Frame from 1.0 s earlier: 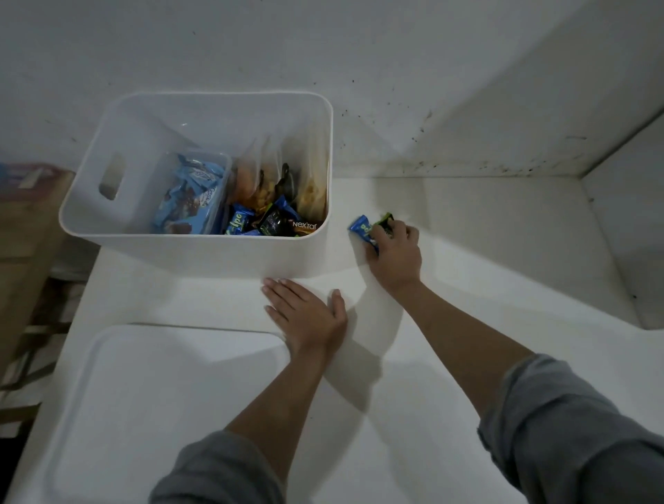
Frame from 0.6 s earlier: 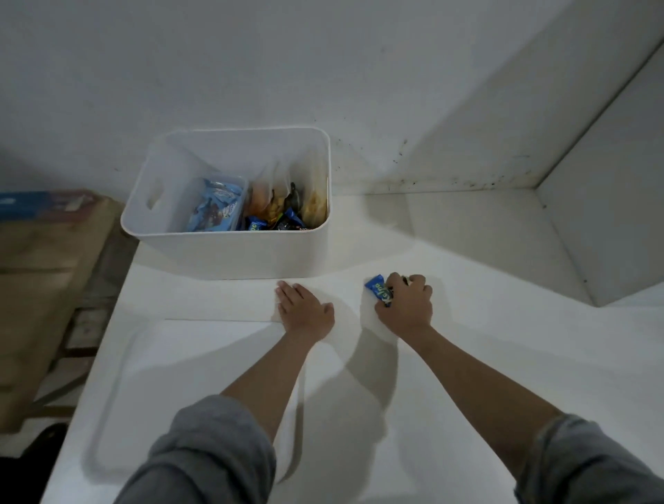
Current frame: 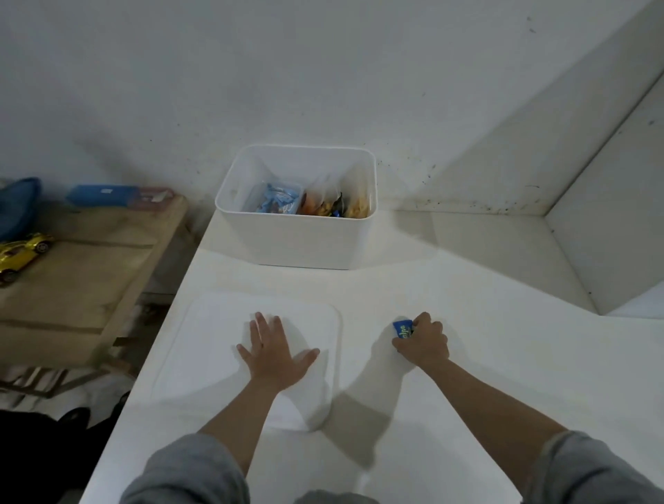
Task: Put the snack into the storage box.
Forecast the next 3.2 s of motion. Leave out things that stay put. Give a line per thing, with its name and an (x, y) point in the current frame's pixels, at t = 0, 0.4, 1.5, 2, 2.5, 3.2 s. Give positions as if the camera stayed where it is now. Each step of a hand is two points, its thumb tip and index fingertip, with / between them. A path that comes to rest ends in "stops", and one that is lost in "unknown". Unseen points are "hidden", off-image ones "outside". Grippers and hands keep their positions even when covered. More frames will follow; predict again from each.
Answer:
blue and green snack packets: (406, 329) (367, 244) hidden hidden hidden hidden
white plastic box lid: (249, 357) (249, 357) (265, 358) (265, 280) (297, 193) (302, 183)
left hand: (316, 348)/(273, 316) (319, 365)/(271, 323) (218, 380)/(168, 377) (217, 305)/(169, 294) (252, 203)/(208, 212) (262, 187)/(223, 188)
right hand: (396, 341)/(416, 329) (356, 237)/(364, 244) (322, 359)/(349, 359) (331, 281)/(358, 277) (366, 192)/(379, 185) (367, 182)/(377, 183)

